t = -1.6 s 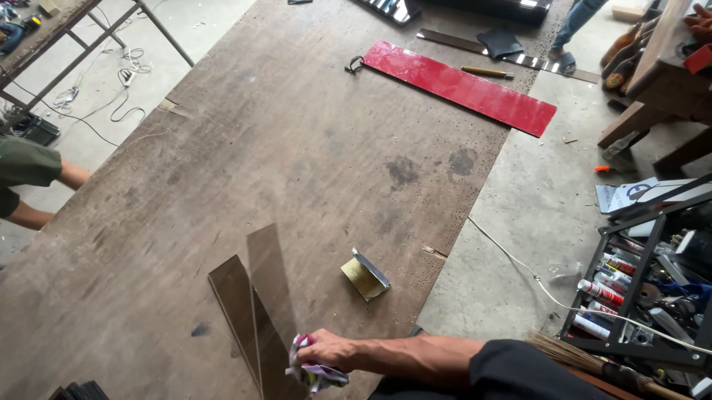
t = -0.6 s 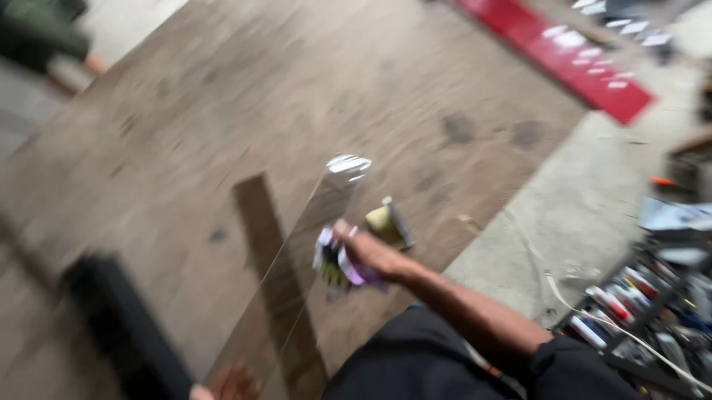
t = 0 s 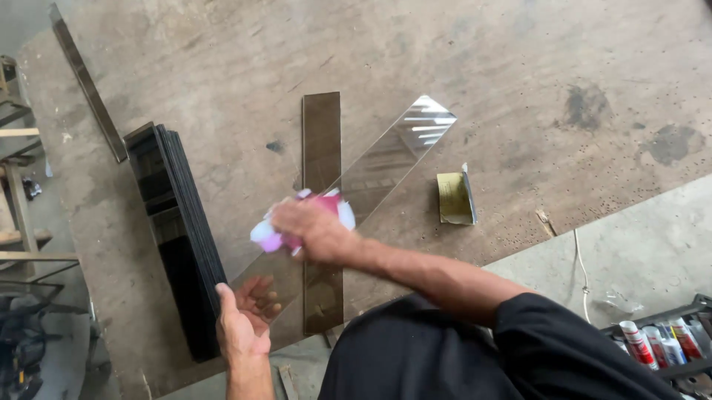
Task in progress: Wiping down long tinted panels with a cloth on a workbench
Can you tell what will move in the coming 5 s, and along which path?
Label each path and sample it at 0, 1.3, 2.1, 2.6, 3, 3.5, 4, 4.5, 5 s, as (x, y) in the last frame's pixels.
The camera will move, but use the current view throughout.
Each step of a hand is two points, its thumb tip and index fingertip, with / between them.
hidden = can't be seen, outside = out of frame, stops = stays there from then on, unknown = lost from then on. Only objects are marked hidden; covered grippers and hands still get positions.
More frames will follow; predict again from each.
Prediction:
long tinted glass panel: (339, 206) (339, 206) (299, 222) (301, 217) (312, 202) (298, 211) (290, 161) (337, 58) (246, 150)
purple and white cloth: (306, 222) (378, 155) (363, 134) (428, 65) (233, 222) (385, 108) (448, 124) (437, 203) (335, 54)
folded yellow and grey sandpaper: (455, 198) (455, 198) (455, 198) (455, 198) (455, 198) (455, 198) (455, 198) (494, 216) (510, 194)
left hand: (220, 288)/(258, 278) (238, 277)/(251, 277) (181, 302)/(192, 301) (177, 299)/(187, 298) (164, 290)/(169, 309) (166, 283)/(180, 285) (71, 255)/(41, 127) (206, 8)/outside (97, 165)/(115, 182)
right hand: (290, 246)/(270, 222) (375, 163)/(367, 148) (354, 134)/(352, 152) (448, 47)/(421, 51) (161, 278)/(187, 245) (380, 92)/(382, 118) (474, 103)/(444, 115) (420, 209)/(423, 203) (355, 60)/(343, 40)

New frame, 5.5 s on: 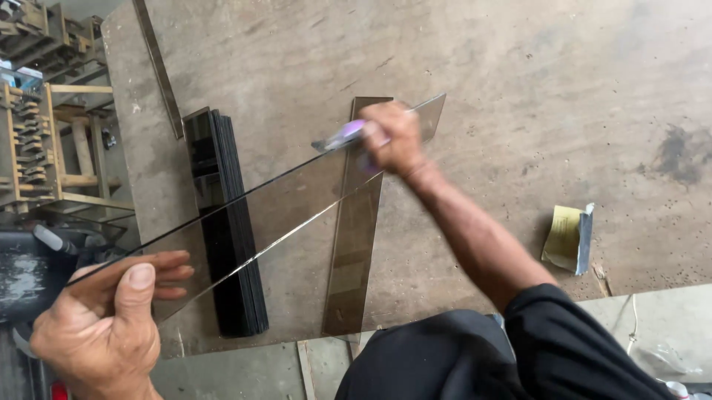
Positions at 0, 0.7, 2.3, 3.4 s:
long tinted glass panel: (295, 200) (284, 195) (279, 198) (455, 7)
purple and white cloth: (354, 138) (366, 139) (398, 98) (442, 162)
left hand: (139, 255)/(169, 259) (133, 247)/(148, 261) (137, 248)/(157, 259) (194, 311)/(86, 229)
right hand: (368, 123)/(358, 119) (360, 131)/(338, 130) (387, 100)/(386, 111) (446, 133)/(439, 136)

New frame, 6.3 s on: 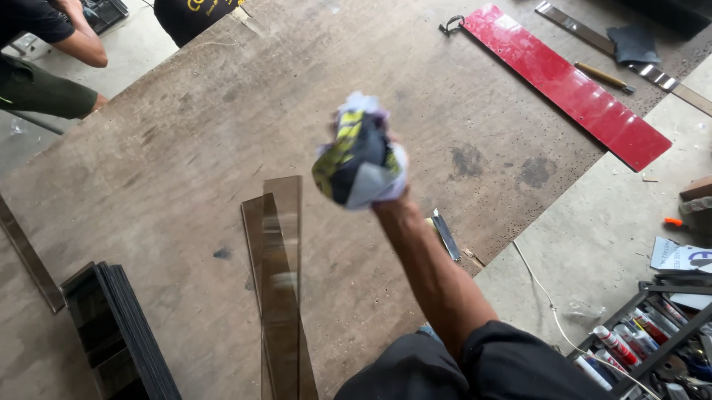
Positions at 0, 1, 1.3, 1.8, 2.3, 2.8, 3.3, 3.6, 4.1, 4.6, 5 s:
long tinted glass panel: hidden (311, 313) (285, 346) (282, 331) (295, 340) (285, 339) (252, 342) (252, 355) (236, 370) (278, 354) (285, 339)
purple and white cloth: (359, 156) (356, 284) (370, 301) (232, 389) (333, 252) (326, 250) outside (310, 238) (203, 387) (341, 225) (388, 178)
right hand: (378, 126)/(352, 102) (339, 246)/(339, 259) (334, 283)/(343, 298) outside (320, 257)/(302, 248) (298, 254)/(295, 249) outside (298, 249)/(291, 234) (183, 387)/(176, 388) (341, 226)/(333, 218) (382, 148)/(382, 166)

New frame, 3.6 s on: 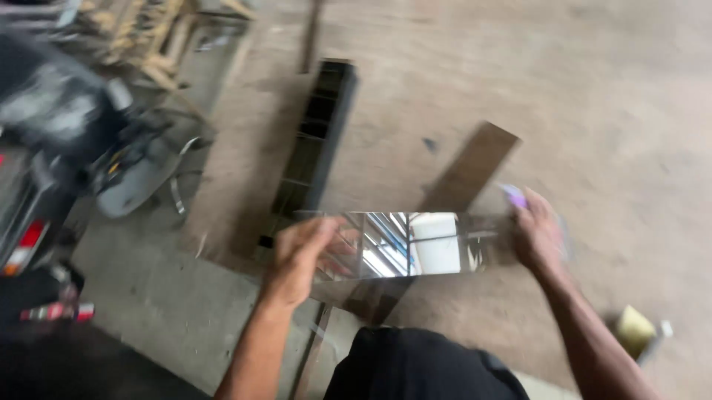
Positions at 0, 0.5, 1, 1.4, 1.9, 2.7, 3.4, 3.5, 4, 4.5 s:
long tinted glass panel: (412, 242) (454, 262) (417, 258) (459, 265) (434, 290) (437, 297) (490, 162) (559, 140) (509, 179) (460, 246)
purple and white cloth: (525, 209) (399, 235) (544, 222) (664, 240) (541, 273) (521, 258) (555, 247) (552, 228) (524, 203) (474, 234)
left hand: (328, 226)/(343, 222) (365, 248)/(369, 253) (346, 270)/(347, 271) (348, 286)/(362, 274) (316, 317)/(342, 302) (346, 332)/(366, 309) unknown
right hand: (507, 206)/(511, 187) (394, 223)/(378, 214) (544, 223)/(545, 210) (711, 213)/(669, 222) (527, 275)/(524, 256) (533, 248)/(517, 238) (563, 223)/(541, 238) (575, 191)/(550, 208) (584, 176)/(534, 180) (431, 247)/(426, 232)

